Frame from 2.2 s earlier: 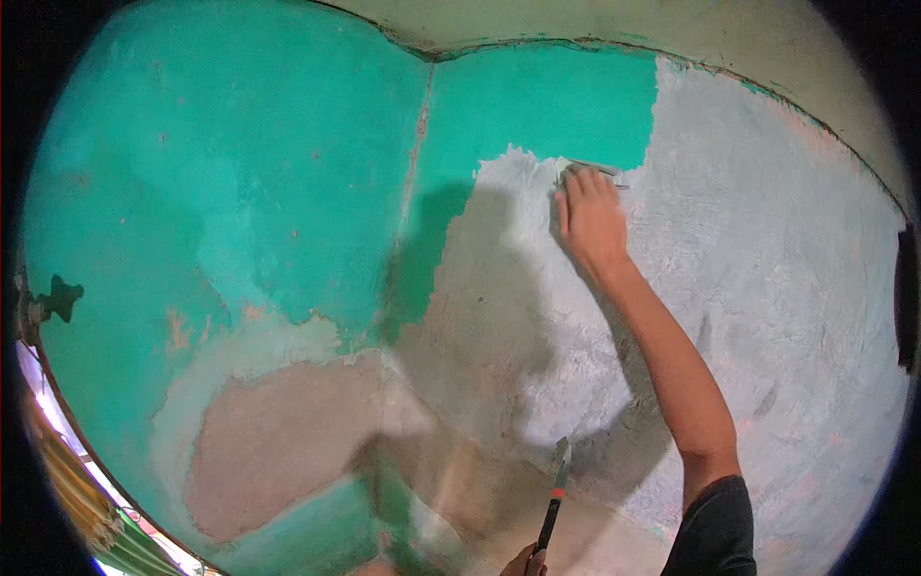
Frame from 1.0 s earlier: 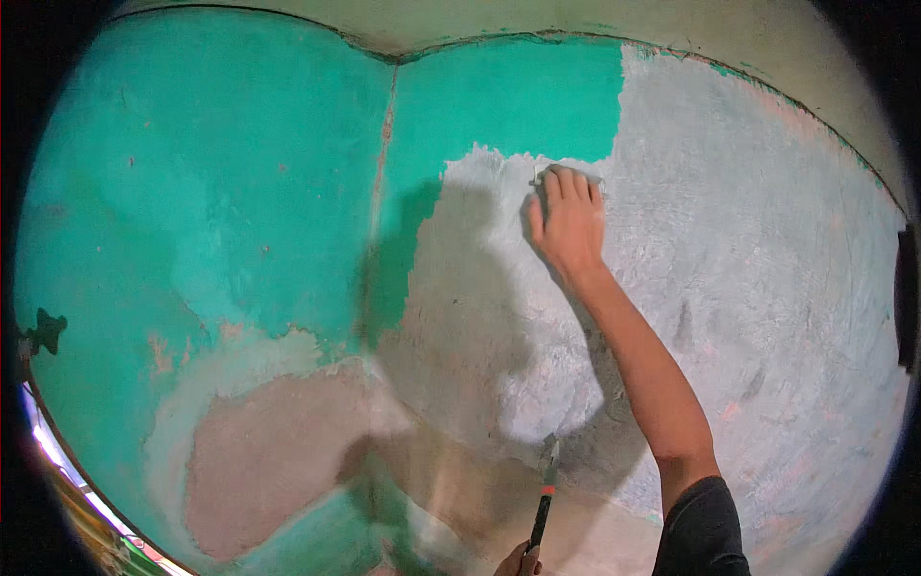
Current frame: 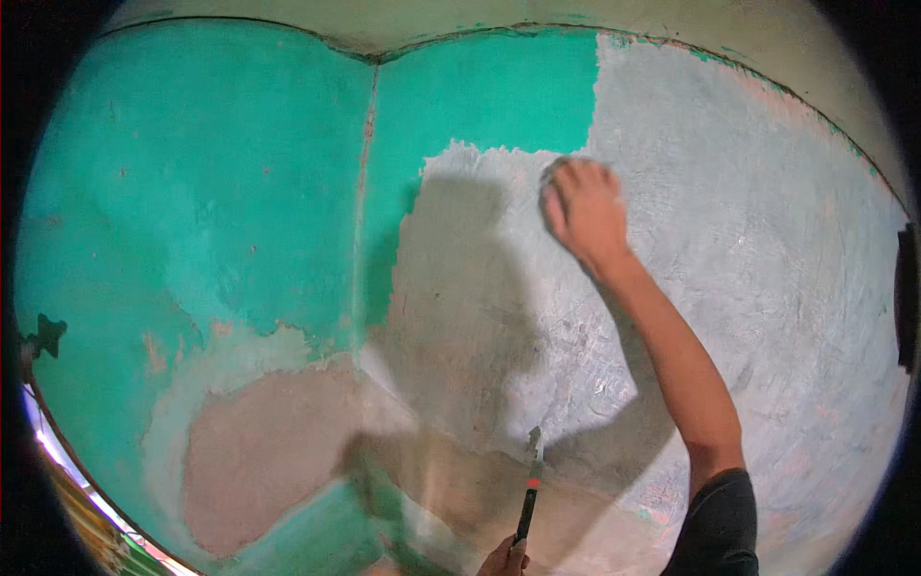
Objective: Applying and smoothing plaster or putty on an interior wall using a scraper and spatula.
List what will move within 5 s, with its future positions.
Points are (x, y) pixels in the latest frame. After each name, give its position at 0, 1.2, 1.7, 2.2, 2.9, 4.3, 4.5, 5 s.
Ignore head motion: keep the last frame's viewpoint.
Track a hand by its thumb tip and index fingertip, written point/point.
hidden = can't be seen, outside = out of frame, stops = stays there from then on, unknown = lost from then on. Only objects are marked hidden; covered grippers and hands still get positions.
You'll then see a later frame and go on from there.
long scraper with black and orange handle: (528, 507) (529, 507) (529, 507) (527, 510) (525, 509) (524, 507) (514, 503) (502, 245)
small pale green sanding pad: (578, 173) (579, 179) (592, 164) (582, 174) (592, 177) (649, 160) (647, 192) (672, 307)
left hand: (521, 552)/(525, 535) (521, 547)/(524, 538) (517, 547)/(524, 535) (514, 547)/(525, 536) (517, 549)/(523, 539) (514, 542)/(516, 536) (498, 533)/(493, 524) (479, 284)/(467, 260)
right hand: (541, 206)/(548, 189) (557, 209)/(561, 186) (562, 205)/(567, 181) (555, 214)/(564, 190) (561, 210)/(570, 189) (622, 187)/(627, 172) (623, 223)/(626, 206) (648, 332)/(659, 305)

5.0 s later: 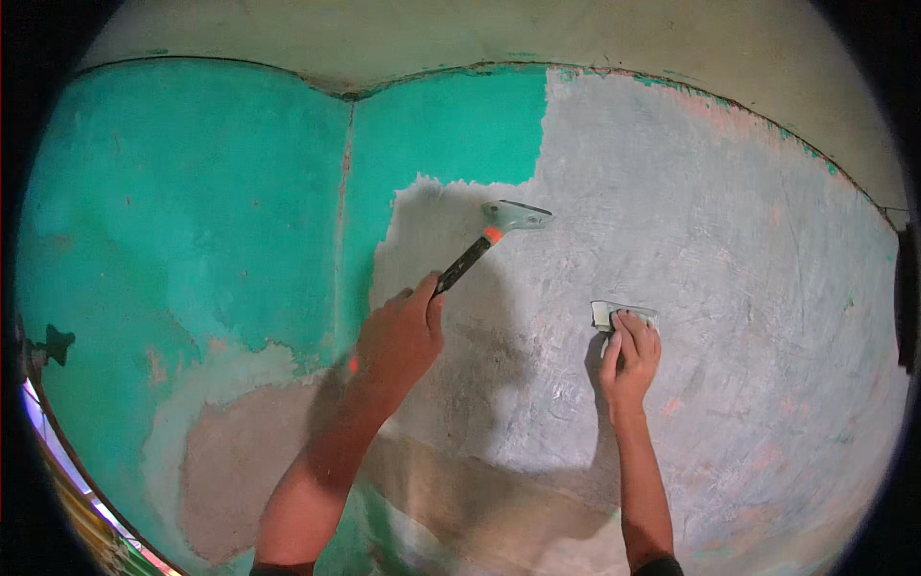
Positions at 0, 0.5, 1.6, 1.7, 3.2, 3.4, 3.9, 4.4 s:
long scraper with black and orange handle: (458, 269) (467, 263) (481, 272) (481, 270) (462, 259) stops
left hand: (438, 303)/(429, 283) (448, 289)/(442, 276) (470, 294)/(457, 289) (470, 293)/(456, 289) (442, 283)/(432, 272) stops

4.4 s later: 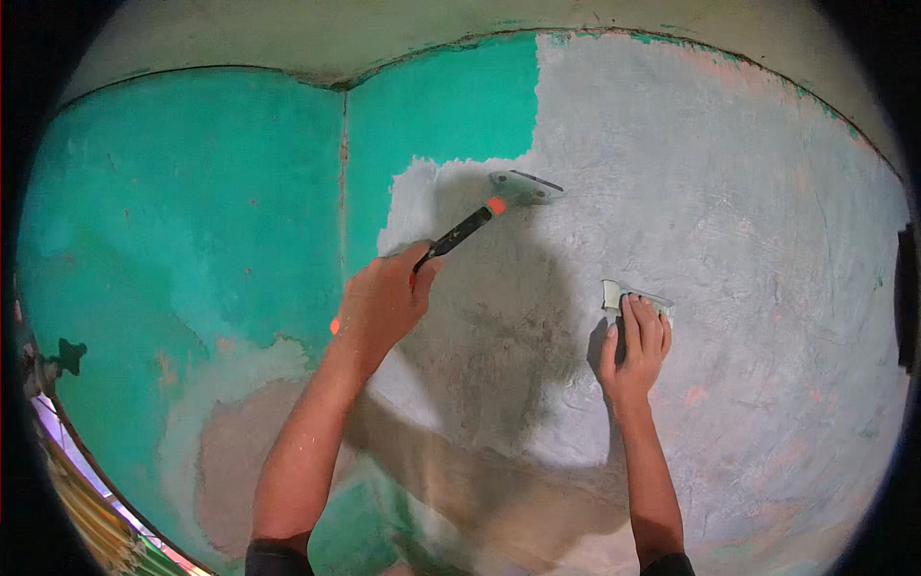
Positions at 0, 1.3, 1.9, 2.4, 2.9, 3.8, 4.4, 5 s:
long scraper with black and orange handle: (450, 240) (490, 485) (515, 500) (517, 502) (518, 505) (531, 516) (531, 518) (523, 524)
small pale green sanding pad: (635, 301) (622, 203) (558, 105) (561, 80) (545, 198) (490, 217) (457, 223) (485, 241)
left hand: (434, 262)/(425, 250) (484, 519)/(484, 507) (506, 538)/(510, 522) (509, 537)/(511, 520) (514, 536)/(516, 521) (526, 547)/(526, 532) (527, 547)/(529, 532) (515, 552)/(519, 538)
right hand: (614, 329)/(627, 300) (607, 241)/(618, 202) (566, 127)/(565, 96) (563, 98)/(567, 71) (556, 223)/(549, 190) (480, 256)/(476, 223) (446, 257)/(446, 227) (468, 261)/(473, 227)

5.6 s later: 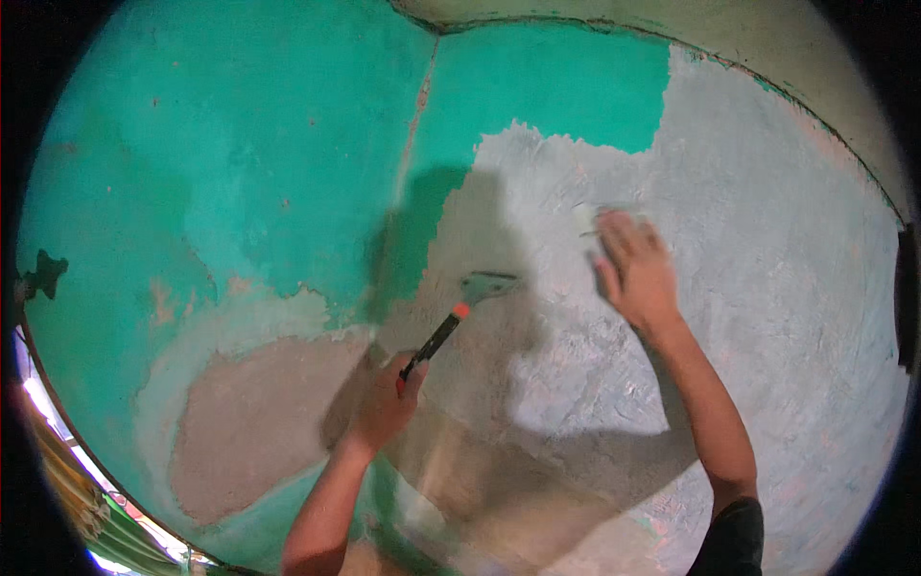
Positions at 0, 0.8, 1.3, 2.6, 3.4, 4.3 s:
long scraper with black and orange handle: (439, 337) (456, 267) (455, 255) (473, 252) stops
small pale green sanding pad: (610, 223) (693, 236) (691, 237) (683, 240) stops
left hand: (420, 375)/(414, 368) (438, 287)/(431, 273) (434, 275)/(430, 268) (456, 269)/(450, 254) (458, 270)/(447, 255) (465, 262)/(455, 249)
right hand: (630, 234)/(641, 196) (675, 275)/(688, 236) (673, 276)/(685, 237) (664, 279)/(679, 239) stops

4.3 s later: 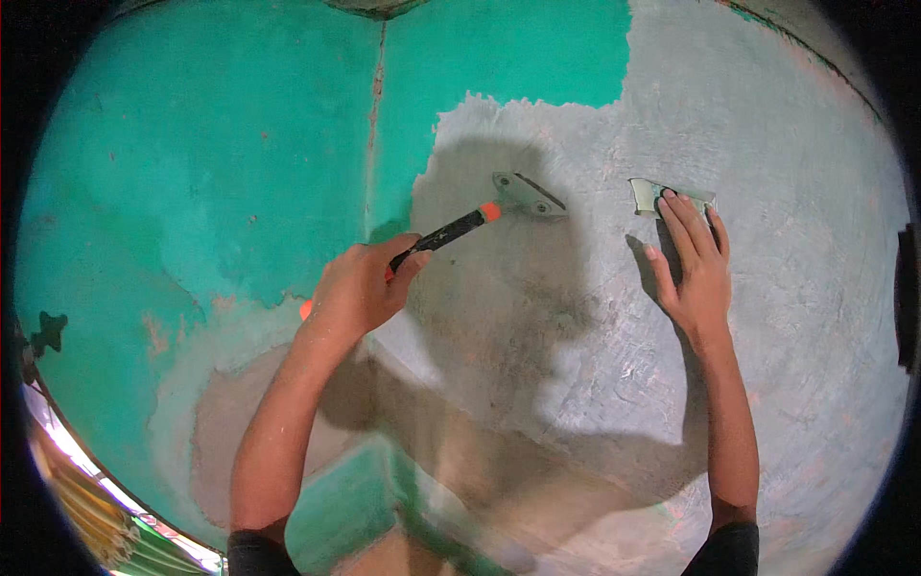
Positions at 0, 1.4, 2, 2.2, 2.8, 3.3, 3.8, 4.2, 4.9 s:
long scraper with black and orange handle: (437, 238) (435, 236) (445, 242) (441, 254) (491, 431) (562, 513) (533, 516) (543, 515) (532, 518)
small pale green sanding pad: (671, 202) (671, 203) (671, 202) (670, 201) (667, 198) (545, 182) (519, 206) (504, 235) (656, 172)
left hand: (427, 254)/(418, 240) (420, 255)/(409, 242) (434, 260)/(423, 248) (435, 270)/(424, 258) (475, 467)/(473, 455) (548, 547)/(549, 525) (534, 549)/(531, 528) (543, 546)/(543, 529) (536, 546)/(533, 528)

